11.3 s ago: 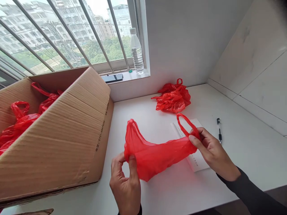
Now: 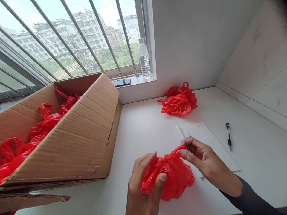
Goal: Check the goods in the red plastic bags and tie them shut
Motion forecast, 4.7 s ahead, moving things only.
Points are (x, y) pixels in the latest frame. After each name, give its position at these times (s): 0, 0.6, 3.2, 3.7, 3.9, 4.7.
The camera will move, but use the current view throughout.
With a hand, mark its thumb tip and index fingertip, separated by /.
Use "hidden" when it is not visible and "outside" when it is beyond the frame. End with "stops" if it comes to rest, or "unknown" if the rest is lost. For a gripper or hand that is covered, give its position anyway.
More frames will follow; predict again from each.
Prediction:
red plastic bag: (170, 175) (165, 170) (177, 177) (170, 179) (174, 178) (176, 181)
left hand: (157, 171)/(156, 157) (141, 163)/(142, 158) (169, 164)/(172, 157) (160, 156)/(170, 159) (171, 170)/(167, 173) (158, 168)/(160, 158)
right hand: (181, 149)/(182, 153) (190, 147)/(184, 136) (178, 159)/(176, 161) (183, 173)/(180, 172) (178, 183)/(168, 153) (177, 158)/(178, 162)

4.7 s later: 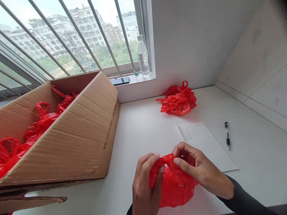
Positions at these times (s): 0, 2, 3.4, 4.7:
red plastic bag: (174, 181) (120, 109) (123, 108) (123, 108)
red plastic bag: (176, 104) (176, 104) (158, 139) (169, 152)
left hand: (156, 167)/(159, 157) (130, 113)/(126, 110) (149, 138)/(147, 129) (158, 158)/(159, 149)
right hand: (175, 157)/(176, 161) (182, 141)/(181, 141) (173, 142)/(170, 140) (179, 152)/(178, 154)

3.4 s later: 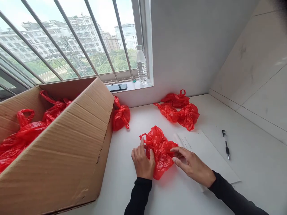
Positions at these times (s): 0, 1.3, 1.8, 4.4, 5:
red plastic bag: (159, 152) (172, 167) (170, 165) (169, 156) (171, 162)
left hand: (149, 150)/(146, 140) (160, 174)/(161, 163) (158, 173)/(159, 162) (158, 161)/(160, 156) (162, 167)/(164, 158)
right hand: (175, 155)/(171, 152) (182, 166)/(180, 168) (181, 167)/(179, 167) (176, 167)/(173, 164) (177, 161)/(174, 156)

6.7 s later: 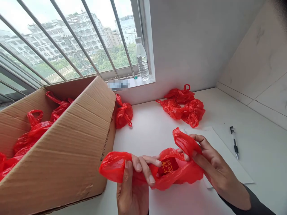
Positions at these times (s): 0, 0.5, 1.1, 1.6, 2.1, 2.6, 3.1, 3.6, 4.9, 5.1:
red plastic bag: (173, 169) (178, 173) (168, 171) (173, 171) (176, 170) (173, 170) (171, 170) (181, 180) (176, 178) (171, 178)
left hand: (128, 163)/(139, 175) (162, 173)/(166, 174) (185, 183)/(169, 151) (172, 160)/(176, 175) (173, 159)/(173, 179) (163, 148)/(172, 155) (167, 170)/(170, 158) (156, 168)/(169, 160) (147, 163)/(150, 149) (142, 158)/(146, 150)
right hand: (194, 150)/(188, 142) (181, 151)/(182, 159) (174, 183)/(170, 176) (177, 152)/(175, 143) (179, 148)/(177, 152) (183, 180)/(191, 181) (172, 168)/(166, 153) (175, 152)/(175, 161) (186, 155)/(184, 164) (189, 159)/(187, 168)

